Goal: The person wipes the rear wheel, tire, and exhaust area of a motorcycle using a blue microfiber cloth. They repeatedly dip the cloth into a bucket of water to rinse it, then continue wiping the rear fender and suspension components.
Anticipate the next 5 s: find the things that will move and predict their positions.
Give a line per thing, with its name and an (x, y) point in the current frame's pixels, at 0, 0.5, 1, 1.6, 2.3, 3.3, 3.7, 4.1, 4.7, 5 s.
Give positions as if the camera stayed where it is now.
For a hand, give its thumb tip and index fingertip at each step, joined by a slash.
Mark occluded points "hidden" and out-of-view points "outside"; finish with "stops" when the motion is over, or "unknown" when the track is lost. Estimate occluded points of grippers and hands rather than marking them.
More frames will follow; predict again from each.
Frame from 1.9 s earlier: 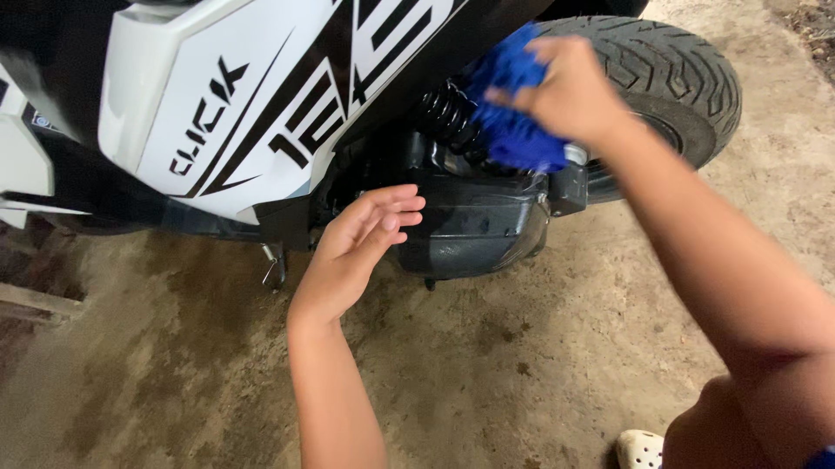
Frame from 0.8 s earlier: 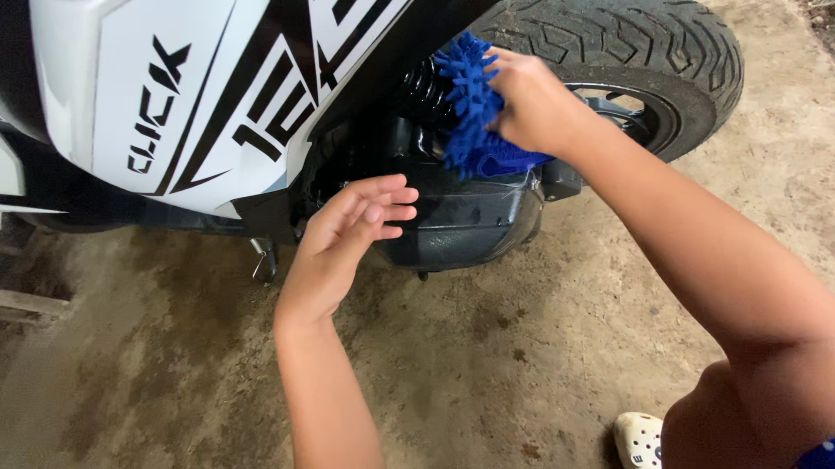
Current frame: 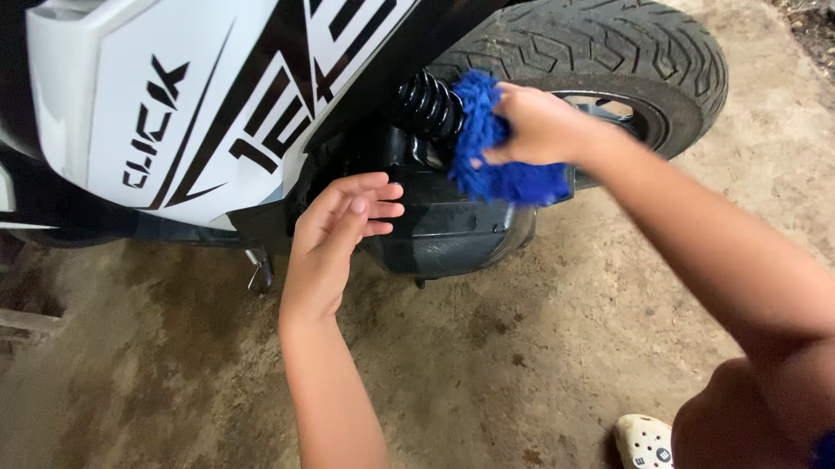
blue microfiber cloth: (498, 146) (488, 144) (483, 166) (516, 198) (581, 173) (545, 175) (557, 194) (560, 207) (557, 229) (544, 249)
left hand: (363, 195)/(384, 179) (384, 203)/(404, 188) (427, 193)/(434, 178) (458, 227)/(452, 208) (458, 223)/(455, 193) (482, 223)/(449, 208) (483, 218)/(449, 199) (554, 188)/(551, 174) (548, 177)/(566, 167) (550, 181)/(566, 171)
right hand: (492, 159)/(511, 133) (496, 154)/(500, 128) (486, 166)/(497, 138) (526, 197)/(511, 173) (593, 171)/(585, 135) (543, 197)/(511, 179) (558, 226)/(528, 195) (558, 247)/(535, 223) (540, 263)/(526, 248) (539, 276)/(530, 256)

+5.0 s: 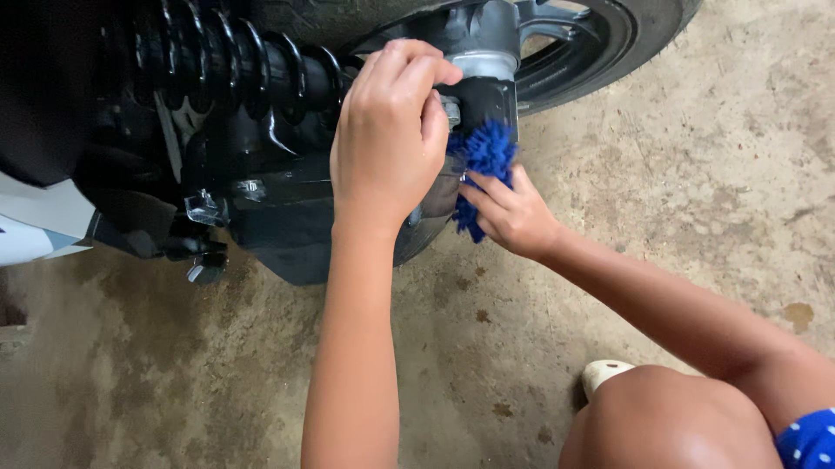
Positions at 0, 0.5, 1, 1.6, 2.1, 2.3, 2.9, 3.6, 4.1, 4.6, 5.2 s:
blue microfiber cloth: (483, 176) (541, 148) (542, 132) (526, 117) (524, 130) (524, 162) (525, 146) (498, 185) (497, 114) (462, 98) (455, 105)
left hand: (433, 93)/(448, 75) (434, 95)/(450, 81) (426, 103)/(437, 89) (427, 108)/(432, 96) (424, 118)/(428, 107) (421, 120)/(426, 107) (413, 123)/(418, 111) (406, 128)/(411, 117) (401, 141)/(412, 118) (401, 142)/(409, 121) (405, 144)/(418, 124)
right hand: (481, 209)/(466, 187) (556, 163)/(539, 143) (550, 147)/(524, 122) (535, 135)/(503, 103) (532, 150)/(500, 120) (532, 169)/(502, 137) (531, 140)/(510, 105) (515, 157)/(497, 147) (509, 132)/(491, 95) (470, 113)/(466, 92) (468, 79)/(479, 79)

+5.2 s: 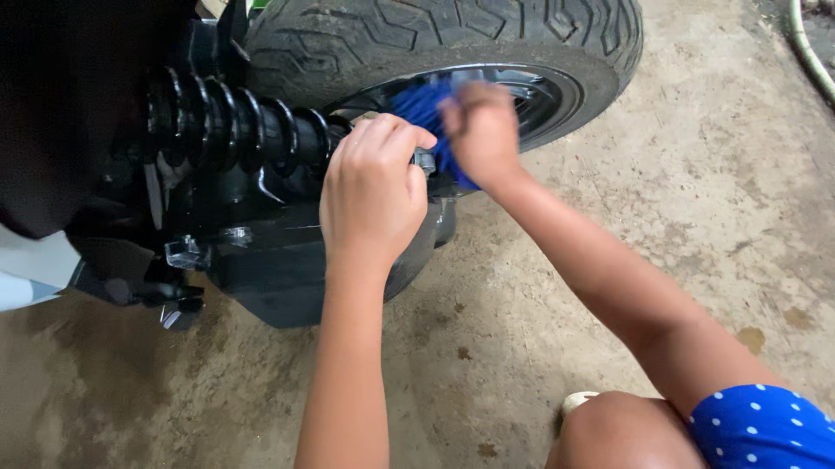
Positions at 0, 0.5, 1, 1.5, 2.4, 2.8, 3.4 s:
blue microfiber cloth: (437, 128) (442, 118) (486, 132) (464, 129) stops
left hand: (406, 162)/(421, 144) (411, 161)/(423, 141) (402, 162)/(415, 144) (412, 164)/(424, 144) (406, 160)/(419, 145) (405, 166)/(419, 148) (397, 160)/(414, 120)
right hand: (452, 105)/(461, 107) (430, 113)/(433, 92) (497, 95)/(497, 105) (441, 115)/(465, 76) (466, 112)/(464, 91) (453, 121)/(455, 99) (489, 100)/(470, 86)

